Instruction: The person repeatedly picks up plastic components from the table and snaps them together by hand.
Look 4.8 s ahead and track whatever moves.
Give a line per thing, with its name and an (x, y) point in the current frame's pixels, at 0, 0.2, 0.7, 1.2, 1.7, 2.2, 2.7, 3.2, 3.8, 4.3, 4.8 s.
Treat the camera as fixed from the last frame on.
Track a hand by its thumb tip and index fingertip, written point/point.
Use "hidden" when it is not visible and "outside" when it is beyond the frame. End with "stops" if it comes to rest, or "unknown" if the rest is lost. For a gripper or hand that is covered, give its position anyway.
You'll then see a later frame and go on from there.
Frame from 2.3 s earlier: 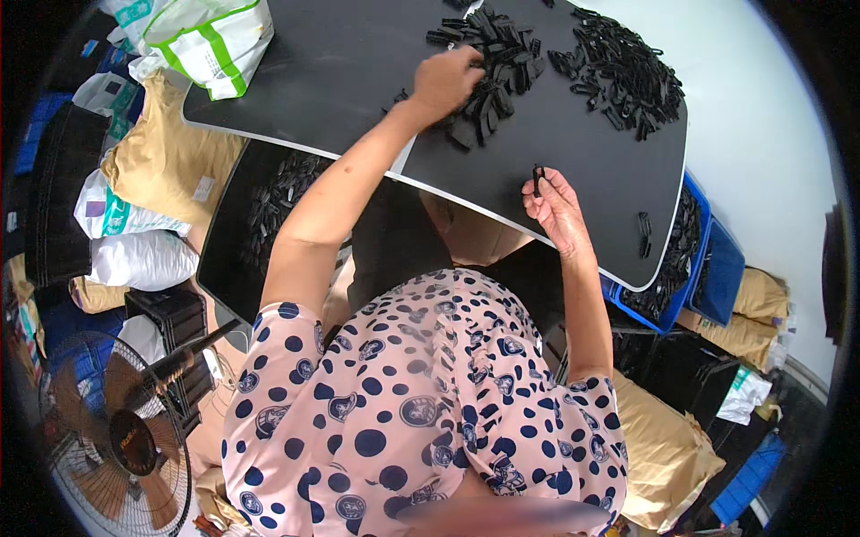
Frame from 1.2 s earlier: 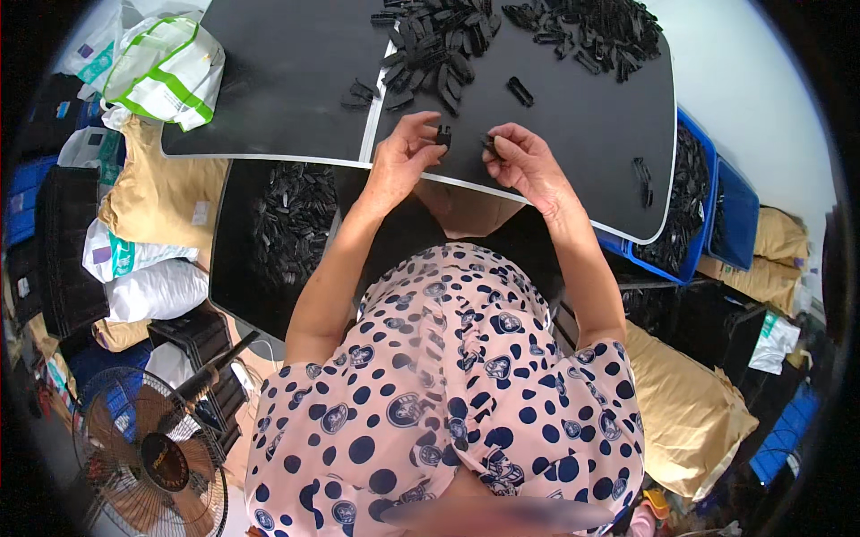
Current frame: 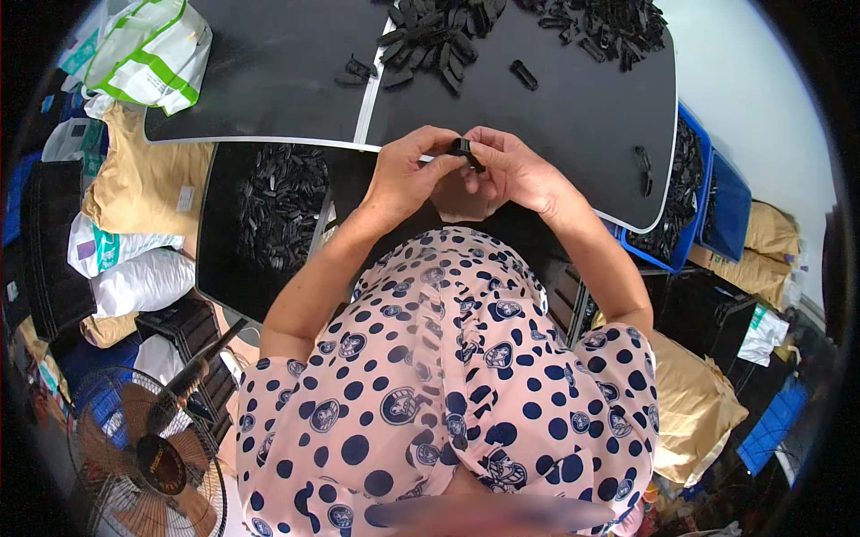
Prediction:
black plastic clip frame: (524, 75) (524, 75) (524, 75) (523, 69) (470, 109) (469, 117) (471, 121) (471, 151) (474, 153) hidden hidden
black plastic clip cover: (398, 82) (398, 82) (398, 82) (403, 74) (445, 110) (445, 119) (451, 123) (456, 150) (467, 140) (272, 181) hidden
left hand: (458, 166)/(459, 149) (456, 161)/(459, 147) (409, 106)/(411, 98) (401, 84)/(394, 69) (450, 125)/(445, 103) (449, 130)/(448, 112) (454, 134)/(453, 117) (455, 158)/(452, 142) (457, 153)/(465, 143) (282, 185)/(272, 174) (349, 90)/(348, 73)
right hand: (470, 146)/(464, 158) (481, 152)/(445, 171) (505, 108)/(515, 93) (517, 71)/(517, 50) (486, 101)/(485, 97) (487, 111)/(485, 109) (489, 114)/(490, 113) (474, 152)/(481, 159) (475, 148)/(449, 165) (587, 58)/(593, 42) (564, 64)/(562, 57)

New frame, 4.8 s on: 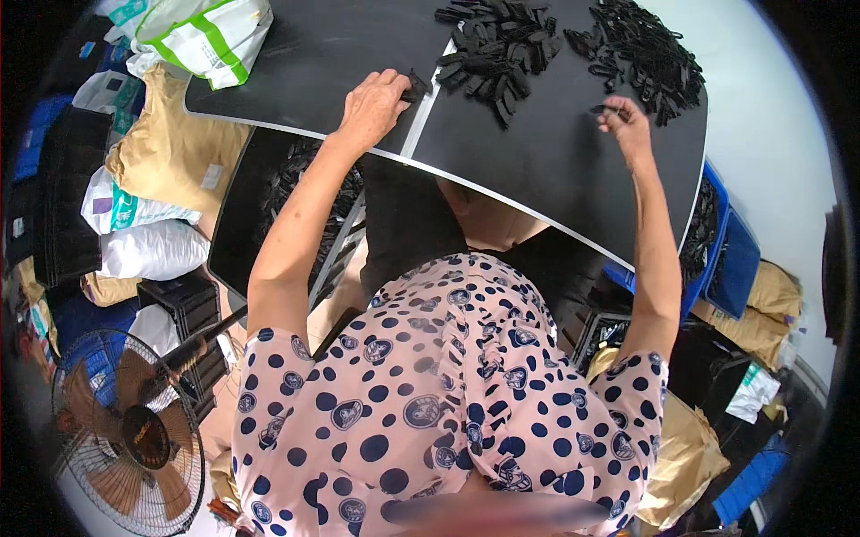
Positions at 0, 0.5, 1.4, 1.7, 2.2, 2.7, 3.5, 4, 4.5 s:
black plastic clip frame: (613, 111) (524, 145) (538, 165) (531, 169) (522, 187) (515, 208) hidden hidden hidden
black plastic clip cover: (407, 95) (477, 130) (518, 160) (515, 164) (509, 184) (505, 204) (508, 150) hidden hidden
left hand: (404, 101)/(407, 84) (474, 127)/(485, 112) (515, 171)/(528, 153) (509, 175)/(522, 156) (502, 190)/(512, 175) (498, 209)/(502, 194) (502, 139)/(512, 139) (399, 91)/(390, 83) (435, 106)/(411, 89)
right hand: (608, 113)/(608, 105) (538, 146)/(538, 134) (553, 165)/(547, 157) (544, 169)/(537, 162) (525, 182)/(526, 183) (515, 199)/(514, 206) (555, 129)/(548, 135) (614, 78)/(629, 69) (626, 98)/(625, 100)

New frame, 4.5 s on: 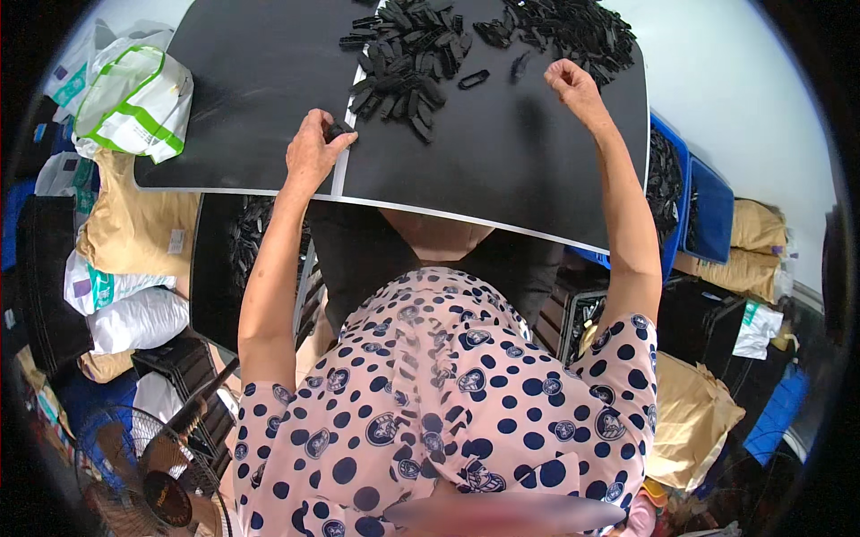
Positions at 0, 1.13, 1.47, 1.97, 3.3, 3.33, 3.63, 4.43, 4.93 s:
black plastic clip cover: (336, 132) (348, 139) (381, 156) (404, 163) (263, 253) (252, 250) hidden hidden hidden
black plastic clip frame: (473, 79) (483, 96) (444, 132) (426, 156) hidden hidden hidden hidden hidden
black plastic clip frame: (520, 67) (521, 70) (521, 70) (521, 70) (521, 70) (521, 70) (521, 70) (519, 75) (500, 120)
left hand: (352, 136)/(327, 125) (365, 148)/(358, 126) (401, 161)/(396, 144) (415, 170)/(413, 150) (283, 250)/(282, 237) (272, 248)/(265, 235) (325, 160)/(318, 157) (392, 147)/(388, 133) (493, 100)/(492, 93)
right hand: (543, 74)/(544, 76) (494, 97)/(475, 84) (451, 128)/(437, 120) (435, 155)/(425, 152) (322, 260)/(313, 254) (327, 259)/(317, 249) (413, 197)/(408, 193) (524, 75)/(528, 55) (510, 128)/(502, 105)

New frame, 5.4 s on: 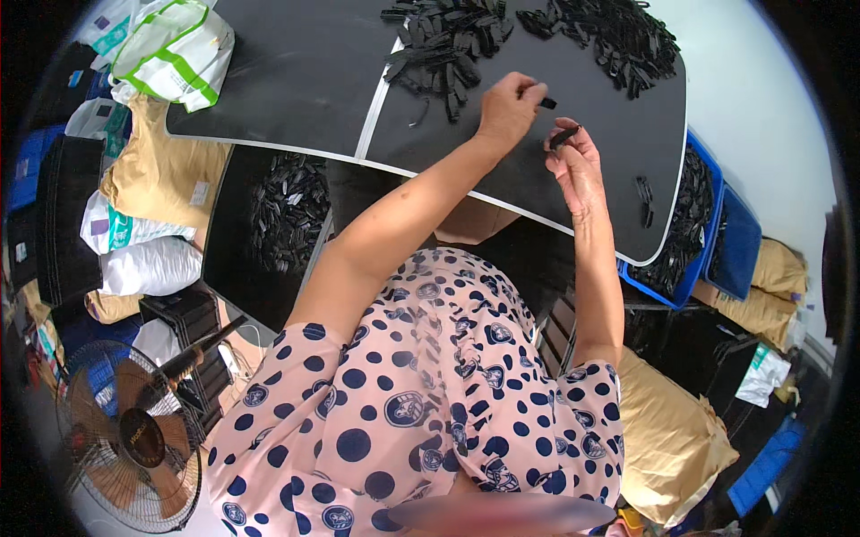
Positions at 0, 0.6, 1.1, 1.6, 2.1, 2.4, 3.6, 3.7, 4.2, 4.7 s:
black plastic clip frame: (563, 136) (551, 147) (512, 142) (490, 156) (485, 167) (480, 186) hidden hidden hidden hidden
black plastic clip frame: (544, 101) (558, 64) stops
black plastic clip cover: hidden (418, 82) (431, 147) (465, 154) (471, 165) (468, 184) hidden hidden hidden hidden
black plastic clip frame: (419, 113) (419, 113) (419, 113) (419, 113) (419, 113) (419, 113) hidden hidden (485, 116) (478, 135)
black plastic clip cover: hidden hidden hidden hidden hidden hidden hidden (420, 76) (426, 94) (459, 133)
left hand: (541, 90)/(533, 80) (411, 98)/(418, 81) (426, 153)/(431, 139) (465, 167)/(472, 147) (467, 175)/(474, 154) (464, 194)/(465, 176) (401, 78)/(413, 64) (403, 78)/(421, 65) (421, 104)/(418, 94) (457, 148)/(461, 124)
right hand: (556, 148)/(557, 118) (552, 137)/(545, 131) (517, 144)/(513, 144) (493, 155)/(489, 146) (493, 165)/(486, 156) (483, 180)/(488, 182) (438, 116)/(422, 108) (441, 114)/(425, 105) (496, 118)/(493, 111) (494, 133)/(487, 133)

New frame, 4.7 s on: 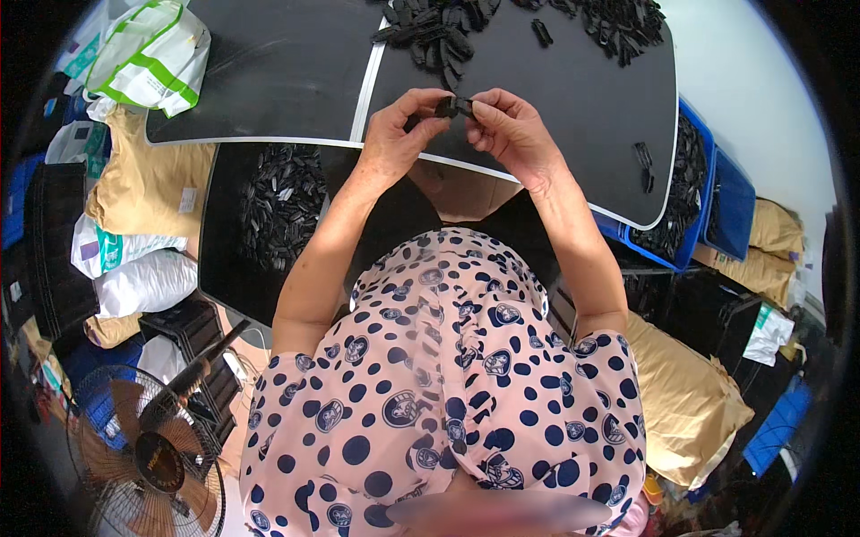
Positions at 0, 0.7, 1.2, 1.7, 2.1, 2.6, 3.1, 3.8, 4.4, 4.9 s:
black plastic clip frame: (542, 32) (542, 32) (542, 32) (542, 32) (542, 32) (551, 34) (537, 63) (478, 122) (495, 151) (509, 126)
black plastic clip frame: (465, 106) (464, 155) (458, 151) hidden hidden hidden hidden hidden hidden hidden
black plastic clip cover: (445, 107) (447, 153) (437, 143) (421, 154) (367, 161) hidden hidden hidden hidden hidden
black plastic clip cover: hidden hidden hidden hidden hidden (460, 86) (445, 81) (460, 123) (470, 143) (493, 121)
left hand: (444, 123)/(446, 98) (446, 162)/(445, 141) (432, 149)/(434, 137) (421, 169)/(424, 139) (369, 165)/(377, 153) (377, 129)/(377, 115) (451, 90)/(433, 84) (458, 133)/(463, 114) (468, 155)/(467, 138) (487, 125)/(490, 117)
right hand: (481, 104)/(474, 104) (464, 152)/(473, 170) (451, 130)/(427, 157) (420, 173)/(403, 157) (374, 187)/(370, 164) (546, 40)/(559, 34) (535, 56)/(528, 45) (484, 122)/(476, 118) (483, 139)/(480, 142) (508, 115)/(479, 136)

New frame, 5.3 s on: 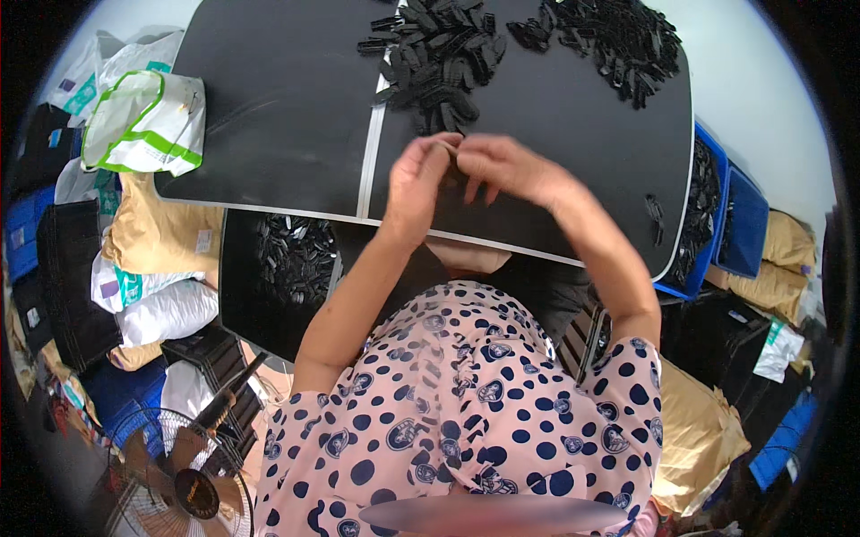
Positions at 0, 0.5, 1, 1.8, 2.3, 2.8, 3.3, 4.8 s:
black plastic clip cover: hidden (389, 102) (413, 142) (491, 256) (498, 284) (515, 282) (443, 241) hidden
black plastic clip frame: hidden (522, 40) (554, 82) (512, 280) (513, 296) (522, 294) hidden hidden
black plastic clip frame: hidden hidden (535, 82) (526, 98) (526, 98) (526, 98) (526, 98) hidden
pile of black plastic clip frames: (615, 40) (615, 40) (615, 40) (615, 40) (615, 40) (615, 40) (615, 40) (601, 51)
left hand: (442, 145)/(451, 139) (389, 112)/(380, 103) (423, 152)/(414, 138) (487, 269)/(494, 249) (494, 290)/(499, 281) (508, 292)/(511, 278) (449, 248)/(462, 232) (592, 3)/outside
right hand: (465, 149)/(462, 156) (534, 42)/(534, 35) (551, 91)/(562, 87) (524, 288)/(519, 272) (527, 303)/(525, 295) (526, 293)/(509, 282) (470, 251)/(447, 261) (642, 31)/(644, 26)

